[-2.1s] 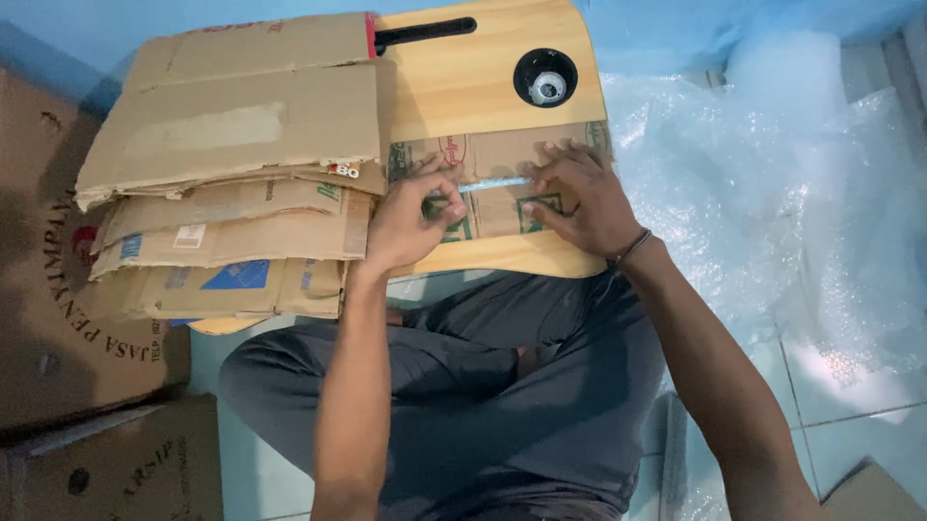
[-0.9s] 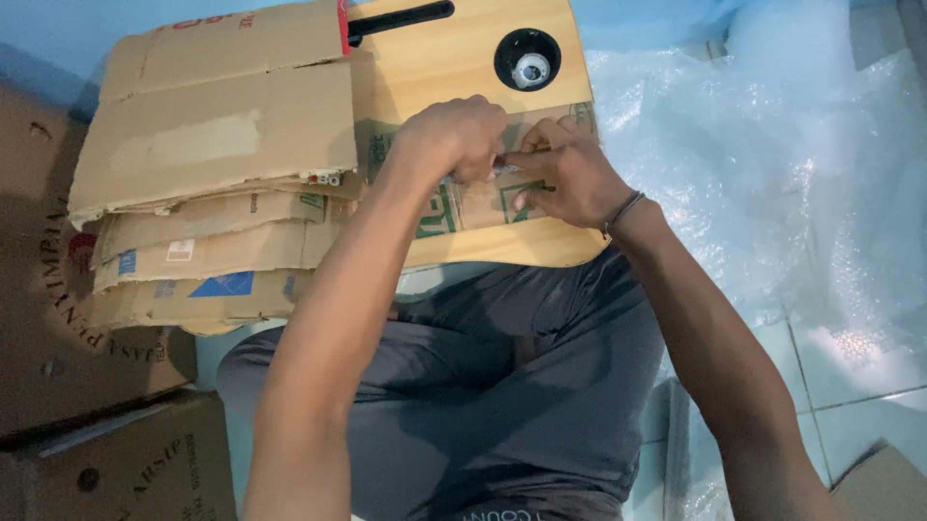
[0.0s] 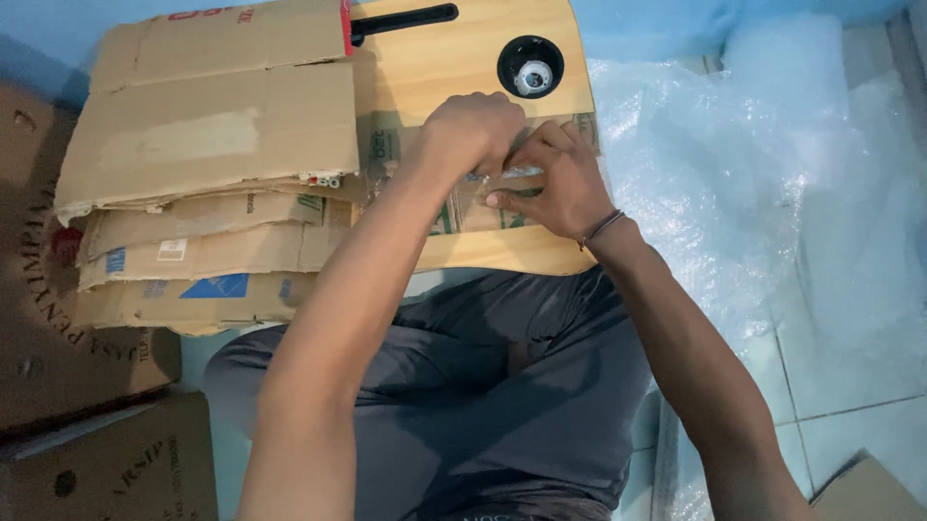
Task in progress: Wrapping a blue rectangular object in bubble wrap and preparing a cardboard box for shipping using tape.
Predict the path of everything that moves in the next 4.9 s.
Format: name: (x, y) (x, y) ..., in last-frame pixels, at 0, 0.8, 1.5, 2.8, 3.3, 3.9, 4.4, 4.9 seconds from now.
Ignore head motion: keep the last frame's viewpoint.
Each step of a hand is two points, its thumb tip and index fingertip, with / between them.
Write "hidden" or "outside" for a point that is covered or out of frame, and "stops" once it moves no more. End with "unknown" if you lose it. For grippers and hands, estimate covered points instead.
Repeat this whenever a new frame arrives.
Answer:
stack of flattened cardboard pieces: (214, 156) (214, 156) (214, 156) (214, 156) (234, 167) (141, 59) (179, 6) (213, 17)
left hand: (476, 171)/(486, 154) (475, 155)/(489, 142) (469, 117)/(475, 113) (136, 278)/(139, 246) (149, 311)/(78, 192) outside/(4, 105) (122, 81)/(50, 37) (125, 39)/(61, 0)
right hand: (491, 202)/(514, 171) (495, 201)/(515, 174) (496, 198)/(518, 162) (421, 232)/(421, 129) (379, 201)/(289, 146) (272, 58)/outside outside outside

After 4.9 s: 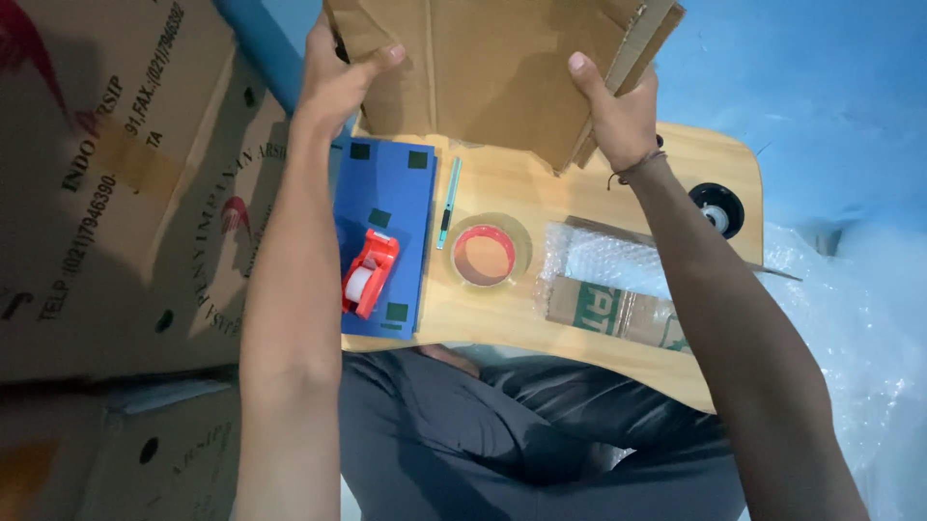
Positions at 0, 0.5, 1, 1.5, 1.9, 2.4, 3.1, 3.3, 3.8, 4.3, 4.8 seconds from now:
stack of flattened cardboard pieces: (490, 69) (481, 71) (498, 91) stops
left hand: (401, 58)/(367, 9) (393, 64)/(345, 9) (296, 27)/outside (645, 307)/(672, 246) (669, 304)/(666, 279) (678, 294)/(669, 285) (677, 288)/(677, 291) (683, 284)/(681, 291) (675, 286)/(687, 279) (694, 316)/(683, 269) (693, 318)/(688, 267)
right hand: (580, 64)/(591, 49) (563, 85)/(580, 65) (665, 99)/(695, 45) (679, 339)/(716, 253) (678, 339)/(717, 263) (670, 339)/(706, 265) (681, 306)/(696, 274) stops

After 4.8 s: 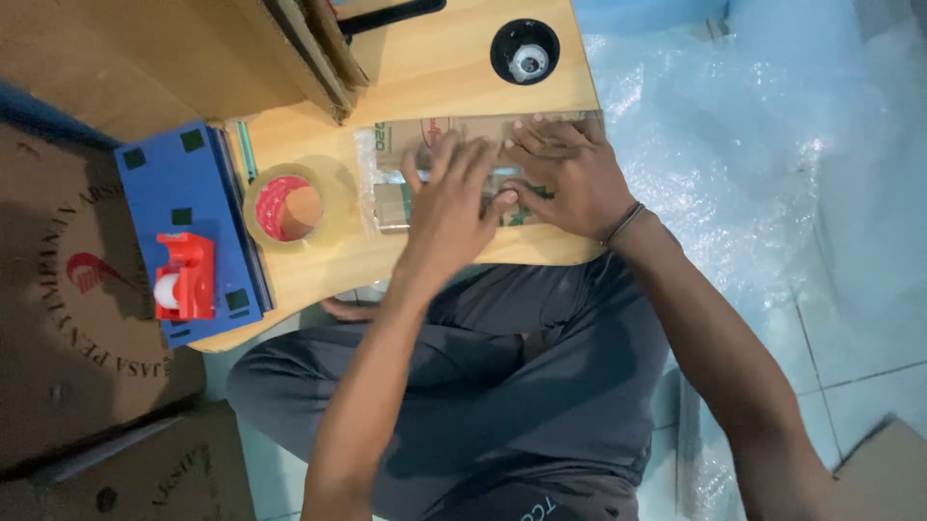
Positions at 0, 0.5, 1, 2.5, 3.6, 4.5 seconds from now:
green-printed cardboard sleeve around a bubble-wrapped item: (490, 171) (478, 182) (469, 180) (492, 181) (485, 185) (482, 184)
left hand: (518, 192)/(496, 143) (467, 243)/(433, 190) (287, 296)/(229, 267) (495, 205)/(491, 139) (493, 160)/(485, 151) (486, 202)/(482, 162)
right hand: (511, 184)/(503, 150) (526, 163)/(519, 150) (462, 203)/(455, 192) (493, 214)/(498, 121) (488, 203)/(491, 175) (495, 214)/(519, 176)

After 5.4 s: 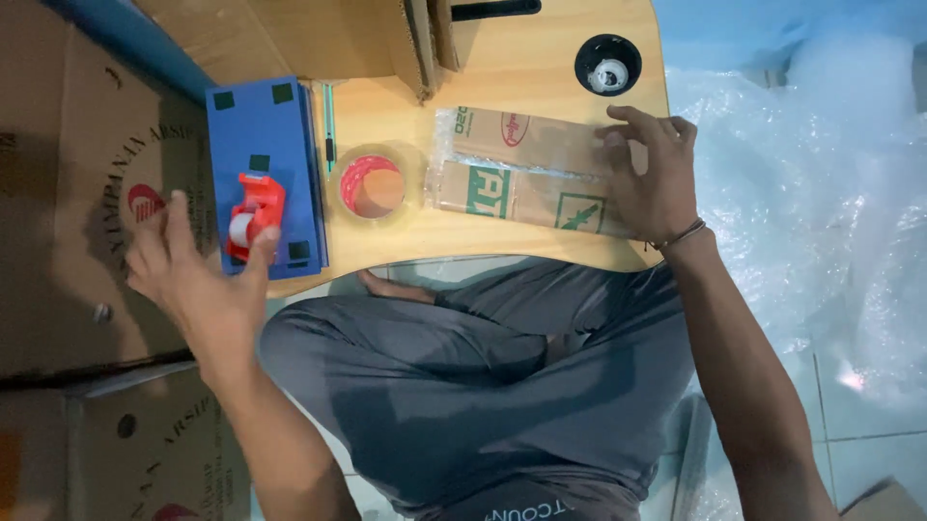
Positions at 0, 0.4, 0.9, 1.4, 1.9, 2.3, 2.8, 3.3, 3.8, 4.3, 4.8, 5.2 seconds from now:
red tape dispenser: (255, 216) (220, 232) (444, 262) (477, 254) (421, 253) (433, 292) (439, 313) (225, 297) (262, 206) stops
strip of clear tape: hidden hidden hidden hidden hidden (504, 291) (522, 305) (541, 305) (562, 306) (585, 306) (568, 290) (500, 234)
left hand: (280, 231)/(185, 196) (244, 248)/(191, 224) (436, 293)/(426, 241) (452, 293)/(473, 242) (400, 271)/(415, 234) (418, 301)/(422, 270) (423, 336)/(425, 301) (221, 310)/(171, 288) (300, 234)/(202, 198) (551, 282)/(573, 267) (534, 257)/(540, 253) (462, 262)/(456, 255)
right hand: (612, 146)/(608, 115) (617, 152)/(620, 133) (548, 228)/(531, 183) (502, 272)/(501, 239) (568, 269)/(579, 291) (538, 281)/(577, 301) (547, 302)/(580, 329) (700, 303)/(726, 304) (656, 314)/(660, 318) (598, 370)/(620, 362) (572, 363)/(586, 349) (579, 213)/(657, 75)

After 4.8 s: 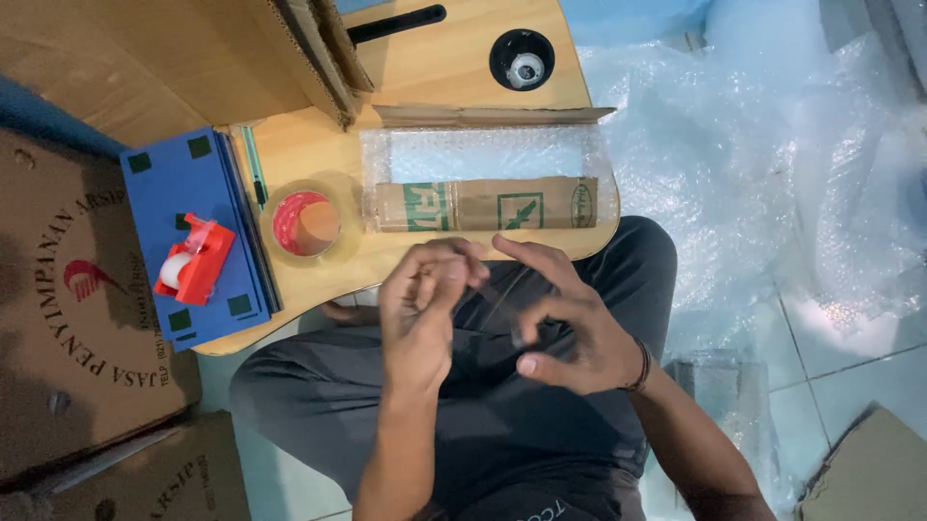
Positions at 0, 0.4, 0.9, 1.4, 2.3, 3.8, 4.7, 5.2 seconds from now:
strip of clear tape: (500, 294) (405, 253) (459, 261) (476, 178) (479, 155) (477, 140) (417, 149) (443, 166)
left hand: (458, 267)/(467, 260) (368, 289)/(365, 282) (489, 210)/(474, 217) (509, 214)/(483, 185) (484, 162)/(480, 145) (476, 149)/(474, 132) (432, 154)/(415, 152) (443, 193)/(428, 138)
right hand: (514, 367)/(530, 348) (515, 209)/(562, 62) (510, 205)/(522, 84) (513, 200)/(521, 85) (501, 210)/(521, 91) (506, 191)/(512, 145) (492, 172)/(502, 156) (493, 173)/(498, 156)

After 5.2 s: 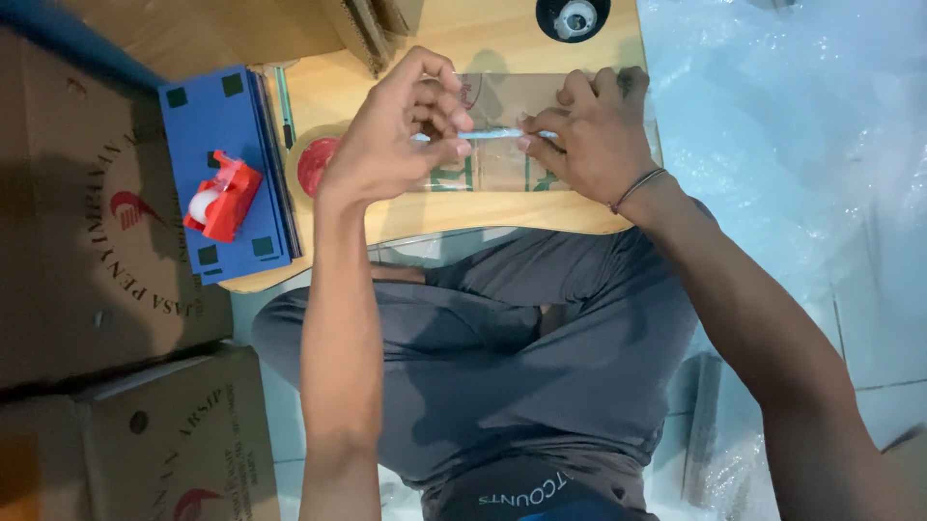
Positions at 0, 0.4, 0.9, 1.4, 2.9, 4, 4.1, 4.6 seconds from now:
strip of clear tape: (468, 127) (475, 126) (441, 120) (431, 126) (440, 116) hidden hidden hidden
left hand: (466, 157)/(454, 94) (466, 154)/(470, 86) (444, 153)/(448, 61) (448, 129)/(431, 93) (456, 112)/(442, 43) (468, 127)/(452, 78) (470, 127)/(453, 74) (502, 161)/(467, 97)
right hand: (524, 138)/(532, 120) (524, 137)/(533, 121) (521, 140)/(529, 123) (520, 139)/(532, 120) (524, 139)/(529, 119) (524, 138)/(531, 118) (523, 138)/(530, 118) (549, 122)/(543, 104)

